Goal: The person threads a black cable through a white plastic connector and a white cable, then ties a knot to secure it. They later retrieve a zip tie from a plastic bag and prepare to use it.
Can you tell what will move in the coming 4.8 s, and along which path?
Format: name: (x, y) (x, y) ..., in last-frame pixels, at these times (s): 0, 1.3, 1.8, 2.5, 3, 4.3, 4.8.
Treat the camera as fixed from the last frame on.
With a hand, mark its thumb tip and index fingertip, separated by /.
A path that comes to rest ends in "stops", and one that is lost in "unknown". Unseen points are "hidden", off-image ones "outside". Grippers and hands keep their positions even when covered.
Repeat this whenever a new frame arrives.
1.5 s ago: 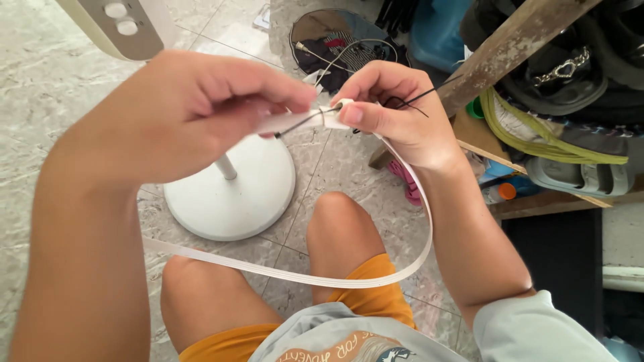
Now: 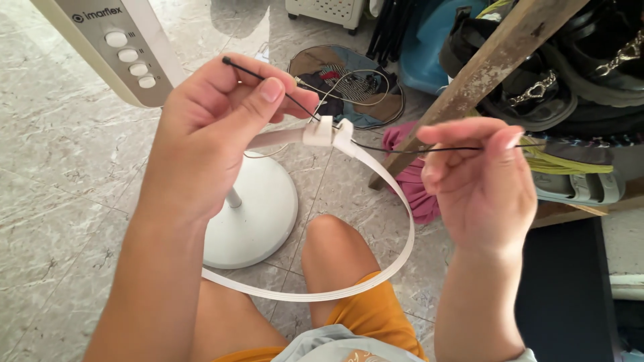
white plastic fan guard ring: (330, 134) (352, 171) (359, 179) (359, 179) (362, 179) (370, 183) (383, 185)
black zip tie: (352, 141) (392, 158) (394, 164) (388, 163) (387, 164) (390, 120) (389, 119)
left hand: (274, 85)/(285, 83) (355, 75)/(364, 72) (358, 85)/(368, 85) (360, 97)/(368, 92) (367, 109)/(367, 121) (355, 127)/(375, 125) (369, 135)/(376, 138)
right hand: (510, 135)/(452, 139) (477, 92)/(456, 99) (449, 122)/(442, 110) (440, 121)/(430, 130) (433, 125)/(421, 131) (405, 127)/(411, 124) (410, 117)/(421, 112)

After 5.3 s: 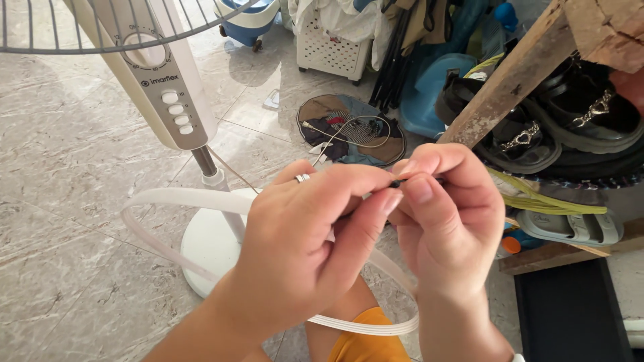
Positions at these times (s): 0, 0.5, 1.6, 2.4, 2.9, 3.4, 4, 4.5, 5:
white plastic fan guard ring: (380, 261) (237, 211) (265, 196) (256, 196) (253, 196) (263, 208) (276, 203) (291, 206) (295, 203)
black zip tie: (396, 184) (398, 185) (388, 189) (385, 189) (386, 198) (391, 195) (429, 197) stops
left hand: (390, 197)/(387, 188) (397, 198)/(392, 179) (373, 210)/(384, 183) (369, 212)/(373, 183) (375, 219)/(382, 197) (386, 212)/(379, 185) (384, 215)/(382, 179) (384, 212)/(386, 178) (390, 210)/(387, 179)
right hand: (423, 180)/(417, 178) (421, 176)/(409, 175) (408, 193)/(412, 190) (403, 199)/(417, 192) (409, 195)/(412, 193) (428, 187)/(436, 168) (400, 205)/(397, 195) (407, 197)/(403, 200) (415, 200)/(405, 206)

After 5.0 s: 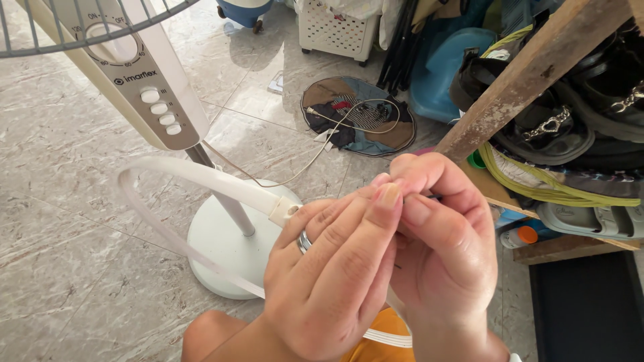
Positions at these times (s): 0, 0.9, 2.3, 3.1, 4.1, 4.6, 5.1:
white plastic fan guard ring: (282, 210) (275, 214) (256, 200) (234, 201) (246, 189) (251, 185) (223, 195)
black zip tie: (433, 198) (389, 188) (391, 196) (404, 216) (395, 208) (390, 207) (383, 204)
left hand: (388, 217)/(383, 184) (382, 205)/(374, 182) (375, 215)/(391, 190) (384, 232)/(395, 213) (386, 227)/(397, 207) (376, 224)/(392, 205) (366, 219)/(394, 208)
right hand: (418, 202)/(406, 209) (415, 189)/(402, 183) (394, 199)/(401, 193) (412, 216)/(415, 202) (396, 201)/(409, 193) (393, 196)/(407, 190) (391, 193)/(402, 186)

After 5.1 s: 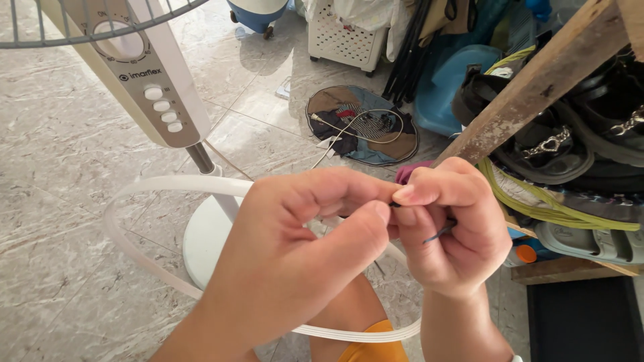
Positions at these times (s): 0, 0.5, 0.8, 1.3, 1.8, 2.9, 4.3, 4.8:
white plastic fan guard ring: (240, 187) (242, 184) (235, 188) (233, 190) (232, 190) (237, 198) (232, 201) (229, 194)
black zip tie: (394, 204) (395, 203) (392, 205) (393, 205) (390, 207) (385, 188) stops
left hand: (379, 217)/(406, 208) (381, 217)/(405, 205) (377, 209)/(401, 202) (376, 210)/(401, 203) (372, 213)/(399, 203) (374, 208)/(391, 190) (373, 205)/(375, 191) (375, 202)/(387, 186)
right hand: (402, 195)/(414, 188) (399, 190)/(413, 189) (393, 191)/(409, 188) (398, 194)/(410, 191) (396, 194)/(406, 194) (399, 192)/(419, 179) (389, 197)/(404, 175) (387, 193)/(403, 178)

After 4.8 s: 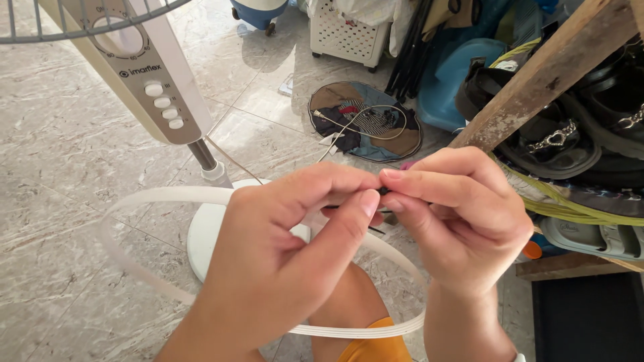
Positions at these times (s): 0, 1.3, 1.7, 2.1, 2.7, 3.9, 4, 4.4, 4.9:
white plastic fan guard ring: (221, 196) (235, 217) (256, 205) (337, 328) (370, 230) (368, 230) (370, 230) (376, 237) (382, 246)
black zip tie: (383, 190) (390, 185) (389, 186) (373, 181) (381, 183) (387, 172) (387, 172) (392, 178) (394, 181)
left hand: (369, 203)/(381, 187) (366, 181)/(362, 167) (366, 180)/(355, 157) (394, 206)/(348, 185) (355, 187)/(335, 185) (370, 187)/(374, 178) (369, 186)/(376, 178) (378, 194)/(383, 189) (385, 201)/(387, 192)
right hand: (383, 194)/(399, 179) (396, 191)/(403, 157) (382, 194)/(393, 182) (383, 188)/(388, 175) (380, 194)/(390, 185) (433, 142)/(401, 137) (419, 145)/(388, 152) (409, 150)/(397, 160) (422, 143)/(400, 162)

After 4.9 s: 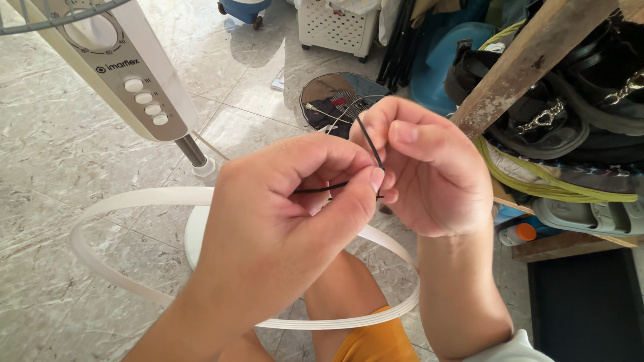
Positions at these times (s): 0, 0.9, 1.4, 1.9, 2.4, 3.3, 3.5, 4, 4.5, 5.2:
white plastic fan guard ring: (370, 233) (355, 218) (308, 217) (310, 217) (325, 211) (300, 213) (300, 207) (310, 173) (322, 135) outside
black zip tie: (380, 166) (370, 154) (338, 158) (334, 160) (350, 171) (335, 169) (327, 157) (338, 169) (420, 79) outside
left hand: (370, 186)/(373, 177) (362, 181)/(361, 185) (317, 142)/(319, 161) (313, 142)/(314, 160) (340, 156)/(340, 162) (328, 151)/(333, 157) (317, 133)/(324, 137) (299, 178)/(309, 154) (394, 104)/(389, 101) outside
right hand: (407, 125)/(386, 146) (380, 102)/(382, 110) (367, 164)/(352, 169) (375, 170)/(372, 193) (364, 133)/(361, 132) (384, 98)/(370, 99) (340, 169)/(338, 158) (368, 127)/(361, 125) (440, 23)/(433, 16) outside

